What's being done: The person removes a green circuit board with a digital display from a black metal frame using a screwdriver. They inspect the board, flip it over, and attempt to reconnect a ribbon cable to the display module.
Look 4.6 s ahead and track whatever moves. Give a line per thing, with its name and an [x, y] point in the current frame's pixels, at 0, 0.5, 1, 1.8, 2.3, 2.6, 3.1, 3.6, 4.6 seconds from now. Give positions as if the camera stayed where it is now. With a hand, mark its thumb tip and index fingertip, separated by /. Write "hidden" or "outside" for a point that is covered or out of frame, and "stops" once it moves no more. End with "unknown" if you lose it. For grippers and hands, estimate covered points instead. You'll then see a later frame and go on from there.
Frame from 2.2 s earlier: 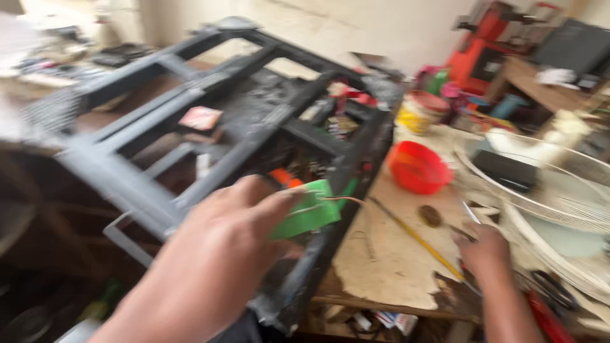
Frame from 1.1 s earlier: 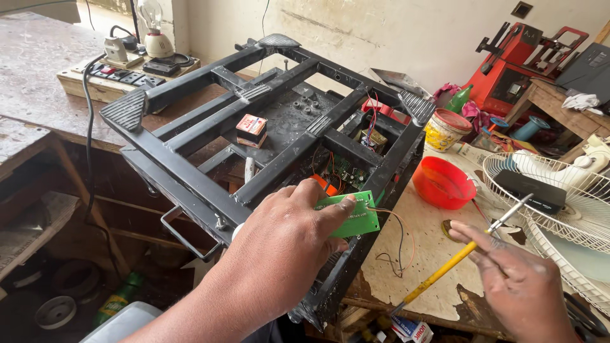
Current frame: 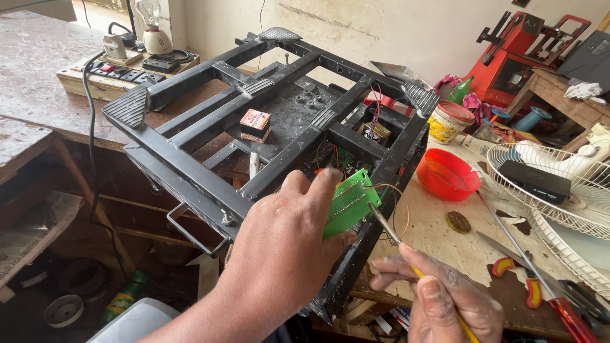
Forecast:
green circuit board with digital display: [349, 204] [349, 212] [343, 214] [336, 213] [336, 213] [335, 213] [348, 212] [375, 239] [366, 231]
yellow-handled screwdriver: [421, 276] [451, 278] [417, 287] [398, 289] [402, 287] [403, 289] [461, 248] [491, 250] [418, 240]
left hand: [347, 240]/[331, 186] [341, 245]/[330, 206] [343, 247]/[312, 221] [337, 243]/[305, 225] [334, 242]/[305, 226] [333, 240]/[303, 223] [350, 238]/[323, 212] [380, 247]/[356, 220] [366, 249]/[357, 215]
right hand: [432, 276]/[414, 249] [424, 269]/[412, 240] [393, 271]/[386, 246] [380, 272]/[370, 247] [381, 268]/[370, 244] [380, 268]/[369, 244] [463, 248]/[450, 234] [458, 254]/[468, 286] [417, 251]/[429, 254]

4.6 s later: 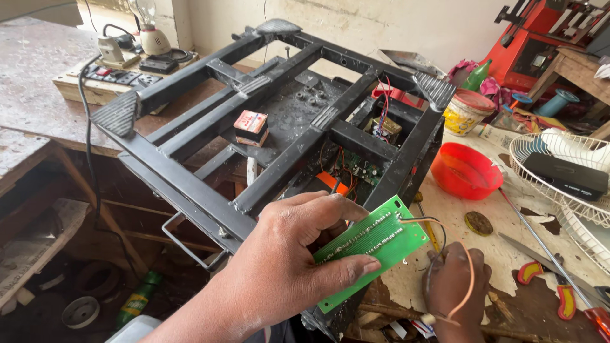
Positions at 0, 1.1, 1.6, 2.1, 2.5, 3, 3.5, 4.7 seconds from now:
green circuit board with digital display: [374, 248] [373, 254] [373, 255] [372, 256] [373, 256] [373, 258] [373, 258] [373, 263]
yellow-handled screwdriver: [434, 242] [432, 238] [425, 220] [425, 220] [425, 219] [426, 222] [426, 222] [414, 245]
left hand: [374, 269]/[362, 228] [373, 271]/[367, 231] [374, 274]/[369, 232] [373, 275]/[368, 232] [372, 274]/[366, 232] [374, 276]/[367, 230] [375, 278]/[368, 233] [377, 298]/[384, 207]
right hand: [433, 255]/[447, 258] [438, 260]/[446, 256] [437, 263]/[445, 259] [437, 265]/[445, 258] [437, 262]/[445, 256] [438, 264]/[446, 258] [438, 262]/[446, 258] [467, 250]/[471, 205]

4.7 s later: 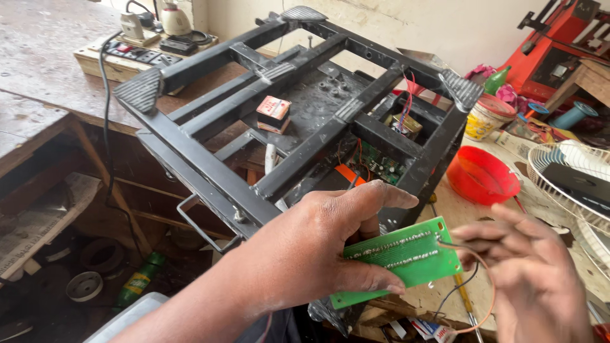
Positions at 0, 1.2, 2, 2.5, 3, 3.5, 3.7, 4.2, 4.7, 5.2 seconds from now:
green circuit board with digital display: [396, 261] [489, 303] [495, 301] [494, 295] [496, 296] [490, 289] [487, 287] [493, 266] [498, 275] [490, 281]
gray ribbon cable: hidden hidden hidden hidden hidden hidden hidden [364, 250] [376, 244] [387, 253]
left hand: [399, 297]/[410, 204] outside/[443, 220] outside/[454, 210] outside/[451, 202] outside/[452, 198] [414, 340]/[452, 197] [411, 330]/[453, 202] [398, 284]/[430, 168] [395, 275]/[435, 197] [404, 278]/[435, 230]
right hand: [487, 256]/[493, 210] [517, 342]/[549, 264] [567, 299]/[536, 250] [569, 256]/[521, 268] [565, 256]/[529, 273] [571, 257]/[508, 259] [568, 269]/[526, 234] [498, 288]/[547, 250] [506, 281]/[533, 265] [536, 271]/[514, 252]

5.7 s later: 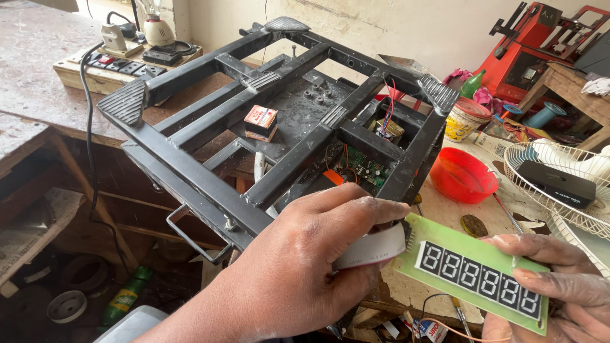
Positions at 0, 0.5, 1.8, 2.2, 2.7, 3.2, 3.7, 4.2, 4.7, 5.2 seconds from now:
green circuit board with digital display: [473, 272] [448, 267] [403, 289] [398, 319] [375, 333] outside [382, 307] [400, 328] outside outside
gray ribbon cable: [372, 248] [366, 233] hidden hidden hidden hidden hidden hidden hidden hidden
left hand: [372, 272]/[405, 209] [361, 256]/[397, 201] [382, 282]/[374, 255] [381, 316]/[352, 302] [363, 329]/[343, 309] outside/[337, 339] [379, 299]/[335, 306] outside/[359, 305] outside outside
right hand: [523, 279]/[506, 250] [466, 307]/[474, 250] [383, 307]/[382, 280] [378, 338]/[372, 303] [354, 337]/[358, 310] outside/[356, 316] [376, 333]/[380, 261] outside/[394, 277] outside outside

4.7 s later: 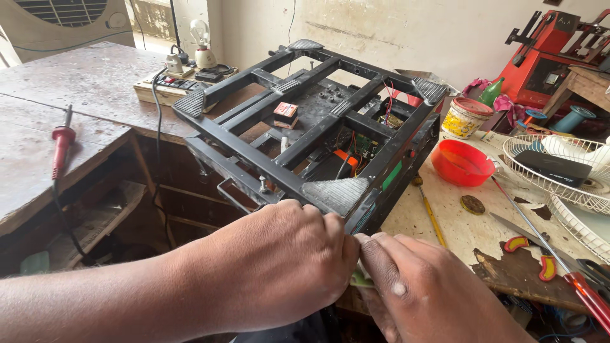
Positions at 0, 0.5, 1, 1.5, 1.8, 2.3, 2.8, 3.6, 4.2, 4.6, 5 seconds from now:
green circuit board with digital display: [360, 276] [348, 309] [361, 333] [356, 332] [361, 333] [414, 297] [387, 316] [358, 301] [357, 304] [365, 293] [367, 292]
gray ribbon cable: hidden hidden hidden hidden hidden hidden [310, 298] [291, 261] [291, 266] [302, 284] [306, 287]
left hand: [332, 266]/[321, 247] [317, 301]/[301, 291] [324, 324]/[315, 308] [322, 329]/[308, 315] [324, 319]/[312, 305] [311, 296]/[283, 284] [324, 308]/[310, 290] [301, 280]/[301, 246] [304, 283]/[301, 249] [307, 304]/[309, 268] [314, 308]/[315, 275]
right hand: [376, 290]/[371, 257] [365, 297]/[371, 299] [377, 322]/[379, 312] [372, 321]/[379, 317] [379, 329]/[386, 321] [400, 301]/[406, 290] [374, 293]/[360, 305] [346, 274]/[337, 276] [345, 286]/[337, 285] [342, 289]/[347, 270] [336, 292]/[346, 271]

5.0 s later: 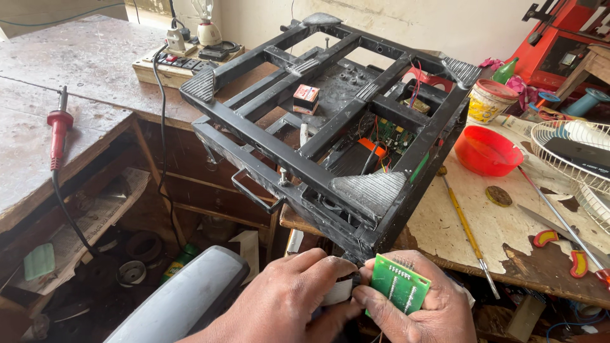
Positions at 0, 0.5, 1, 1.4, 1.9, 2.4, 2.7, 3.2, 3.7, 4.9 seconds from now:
green circuit board with digital display: [397, 292] [398, 296] [356, 300] [364, 314] [370, 311] [369, 317] [371, 310] [365, 314] [368, 308] [361, 318]
gray ribbon cable: [338, 291] [335, 284] [325, 278] [249, 190] [315, 268] [330, 276] [327, 274] [319, 266] [319, 267] [317, 259]
left hand: [348, 314]/[348, 278] [341, 298]/[332, 285] [321, 284]/[315, 281] [319, 285]/[313, 282] [323, 279]/[309, 271] [320, 293]/[325, 282] [321, 286]/[319, 282] [327, 278]/[314, 275] [333, 280]/[318, 272] [329, 276]/[318, 262]
right hand: [364, 292]/[373, 268] [358, 289]/[365, 270] [338, 312]/[354, 270] [344, 316]/[363, 278] [344, 325]/[369, 274] [342, 329]/[374, 280] [344, 326]/[354, 273] [386, 305]/[347, 277] [378, 299]/[360, 264] [342, 336]/[356, 278]

